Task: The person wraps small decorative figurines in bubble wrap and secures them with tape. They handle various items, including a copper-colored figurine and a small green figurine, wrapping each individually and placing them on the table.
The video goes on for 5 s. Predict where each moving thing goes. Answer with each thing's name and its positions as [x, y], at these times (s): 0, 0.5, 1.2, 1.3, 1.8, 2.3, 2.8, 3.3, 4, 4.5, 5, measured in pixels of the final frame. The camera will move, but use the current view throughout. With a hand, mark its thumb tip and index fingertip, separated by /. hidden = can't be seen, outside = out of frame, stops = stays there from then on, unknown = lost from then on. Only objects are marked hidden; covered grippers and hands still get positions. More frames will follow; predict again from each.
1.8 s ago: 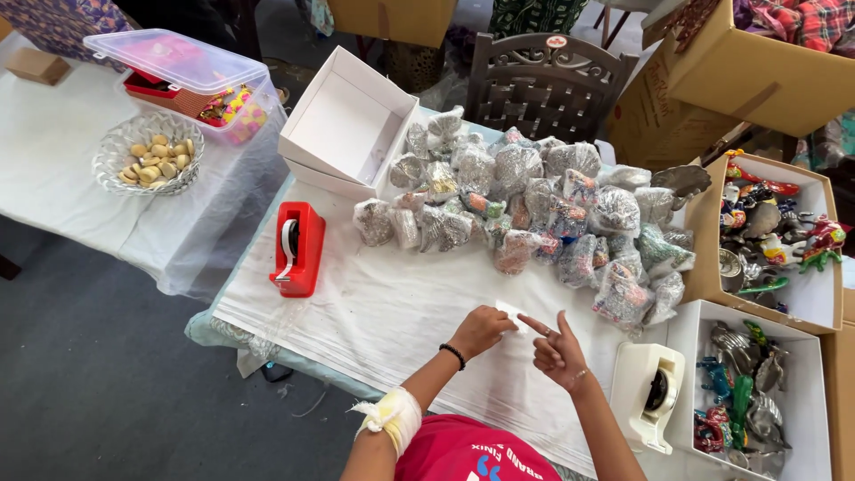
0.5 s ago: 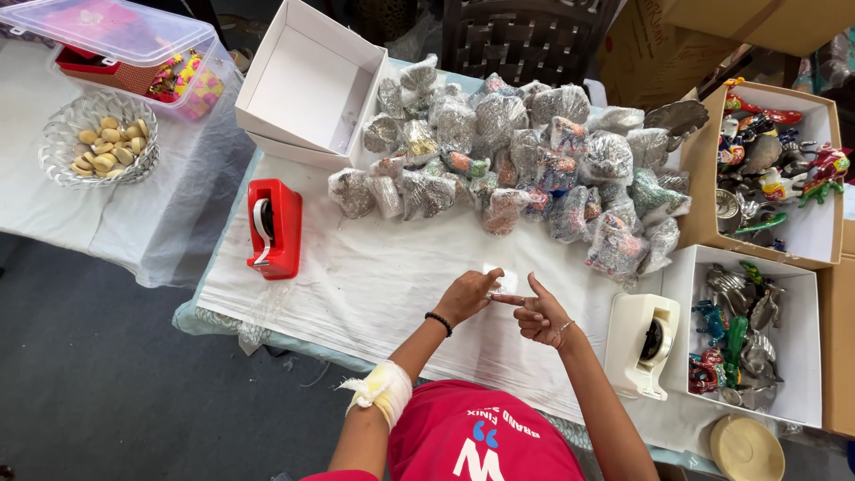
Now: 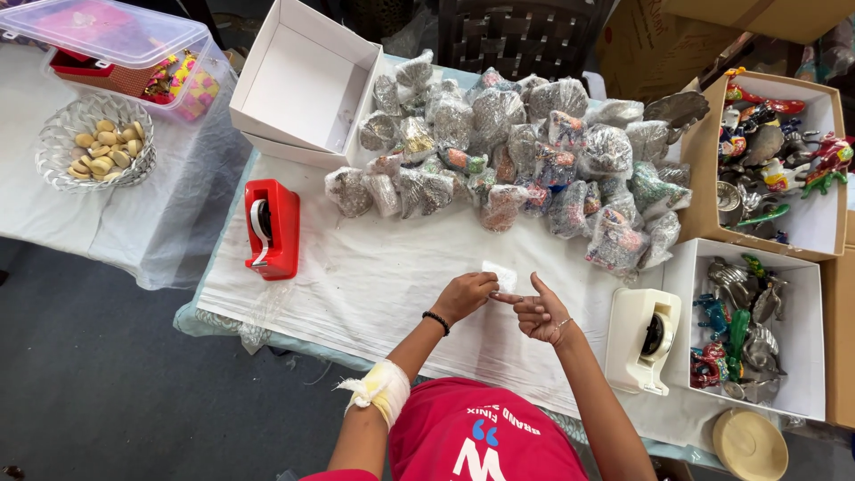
small green figurine in bubble wrap: [498, 278] [496, 269] [497, 267] [497, 264] [493, 260] [497, 255] [488, 243] [506, 152] [524, 138] [520, 150] [520, 150]
left hand: [487, 296]/[495, 288] [489, 282]/[492, 270] [493, 275]/[494, 265] [493, 271]/[494, 262] [492, 266]/[493, 259] [495, 262]/[496, 249] [477, 237]/[473, 232] [510, 156]/[501, 140] [526, 169]/[532, 153] unknown
right hand: [535, 271]/[494, 295] [514, 313]/[509, 312] [494, 289]/[496, 285] [497, 287]/[500, 280] [497, 265]/[497, 258] [512, 288]/[500, 261] [518, 325]/[513, 299] [507, 322]/[512, 297] [508, 324]/[512, 298] [714, 213]/[707, 198] [756, 220]/[753, 218]

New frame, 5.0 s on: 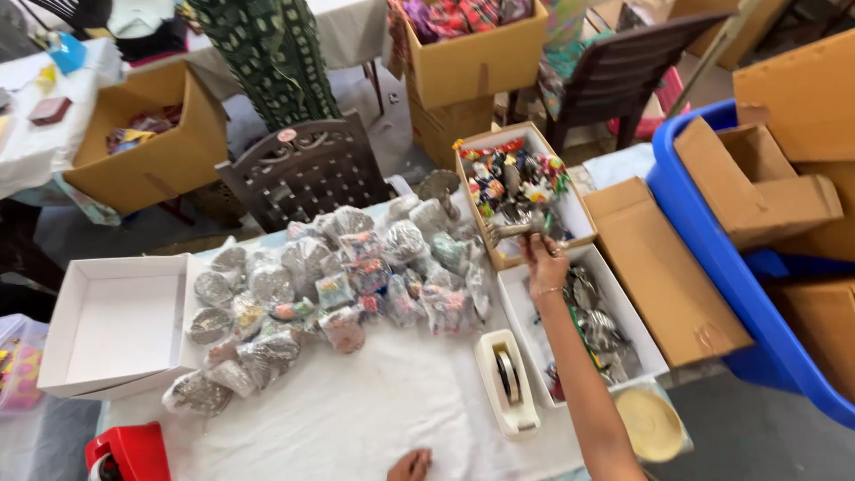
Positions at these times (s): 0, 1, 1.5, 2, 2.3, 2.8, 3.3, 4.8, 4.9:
silver metal swan figurine: hidden hidden hidden hidden [523, 224] [532, 239] [413, 412] [374, 376] [374, 376]
silver ornament with round base: [518, 228] [519, 212] [515, 191] [514, 196] hidden hidden hidden [529, 229] [529, 229]
right hand: [538, 234]/[537, 234] [532, 218]/[532, 216] [525, 219]/[526, 217] [517, 228]/[527, 218] [518, 226]/[541, 223] [539, 224]/[530, 230] [425, 453]/[422, 407] outside outside

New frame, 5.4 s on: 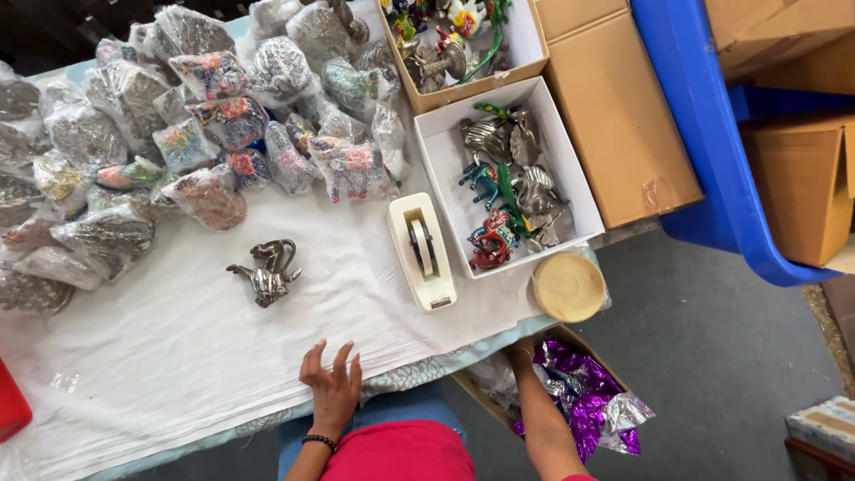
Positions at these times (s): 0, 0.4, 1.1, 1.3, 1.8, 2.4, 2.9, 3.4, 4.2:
clear bubble wrap sheet: hidden hidden hidden [521, 397] [537, 388] [319, 437] outside outside outside
left hand: [357, 358]/[350, 342] [441, 394]/[454, 381] [488, 426]/[500, 407] [485, 407]/[487, 394] [508, 366]/[507, 337] [347, 322]/[358, 307] [219, 333]/[220, 323] [242, 315]/[253, 305] [133, 323]/[86, 319]
right hand: [508, 316]/[509, 316] [549, 363]/[544, 369] [530, 299]/[525, 293] [554, 319]/[543, 309] [586, 383]/[555, 358] [465, 323]/[462, 305] [306, 348]/[307, 334] [319, 296]/[317, 297] [272, 320]/[261, 261]

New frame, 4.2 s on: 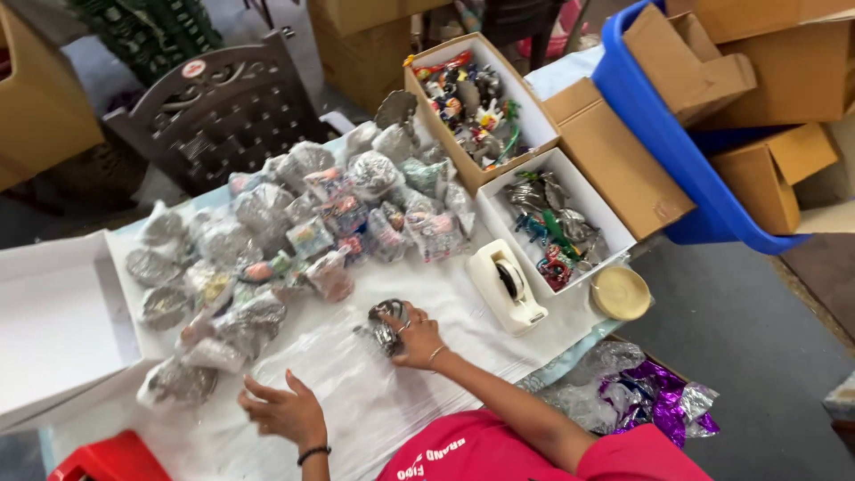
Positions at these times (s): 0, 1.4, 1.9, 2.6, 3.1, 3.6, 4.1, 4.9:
silver metal swan figurine: [386, 327] [520, 227] stops
small red elephant figurine: [554, 267] [560, 258] [491, 297] [391, 348] [390, 346] [396, 348] [386, 347] [389, 353]
clear bubble wrap sheet: [345, 374] [345, 374] [345, 374] [345, 374] [353, 391] [329, 383] [310, 402] [323, 385]
left hand: [290, 372]/[254, 373] [396, 364]/[374, 343] [412, 364]/[393, 341] [363, 382]/[368, 400] [361, 373]/[343, 380] [394, 357]/[391, 348] [359, 313]/[351, 329] [350, 344]/[346, 326]
right hand: [393, 362]/[382, 310] [545, 266]/[558, 253] [488, 300]/[492, 285] [395, 348]/[402, 333] [417, 324]/[426, 295] [399, 349]/[395, 328] [399, 358]/[382, 341] [409, 360]/[381, 349]

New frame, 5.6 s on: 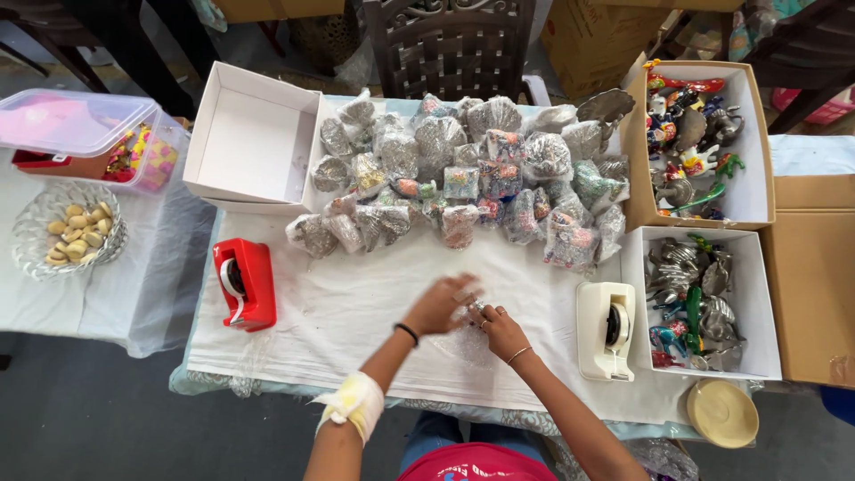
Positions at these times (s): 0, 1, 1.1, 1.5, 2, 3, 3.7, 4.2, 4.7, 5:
clear bubble wrap sheet: [462, 321] [464, 320] [464, 319] [462, 319] [460, 320] [480, 352] [468, 352] [461, 342] stops
left hand: [467, 317]/[480, 288] [471, 365]/[480, 320] [466, 373]/[476, 322] [460, 346]/[476, 326] [458, 342]/[473, 329] [440, 304]/[428, 302] [448, 330]/[451, 310] [469, 344]/[478, 333] [456, 345]/[477, 335] [456, 345]/[467, 338]
right hand: [491, 328]/[474, 314] [489, 375]/[483, 367] [493, 371]/[488, 366] [493, 374]/[495, 358] [491, 363]/[491, 345] [516, 321]/[536, 316] [504, 336]/[489, 328] [502, 350]/[486, 338] [484, 382]/[481, 361] [484, 382]/[481, 371]

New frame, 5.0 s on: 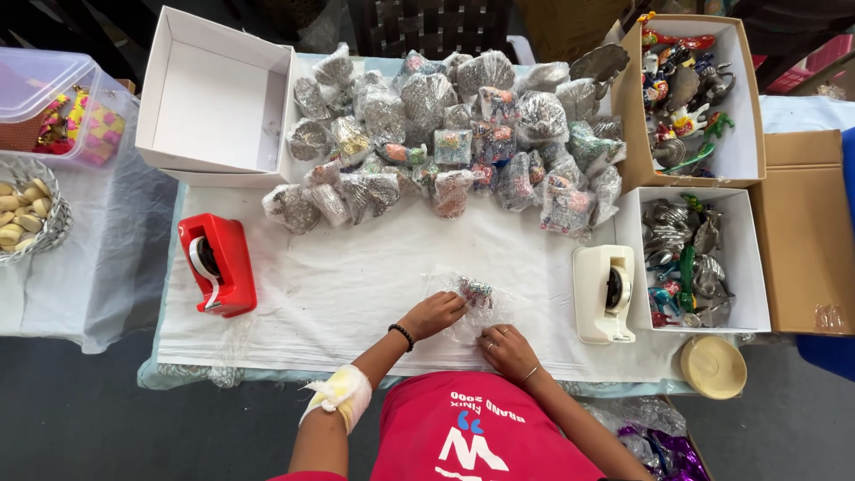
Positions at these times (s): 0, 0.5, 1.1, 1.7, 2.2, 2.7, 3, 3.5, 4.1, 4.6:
left hand: [453, 316]/[463, 309] [460, 332]/[472, 303] [468, 292]/[473, 273] [441, 318]/[442, 277] [430, 279]/[427, 285] [477, 297]/[475, 270] [472, 300]/[469, 291] [476, 298]/[477, 281] [474, 301]/[477, 295] [469, 292]/[476, 291]
right hand: [483, 350]/[480, 340] [491, 321]/[488, 309] [489, 298]/[496, 277] [495, 290]/[498, 286] [493, 292]/[497, 289] [493, 293]/[496, 288] [494, 295]/[493, 289] [520, 286]/[517, 276] [616, 330]/[609, 332] [607, 346]/[616, 347]

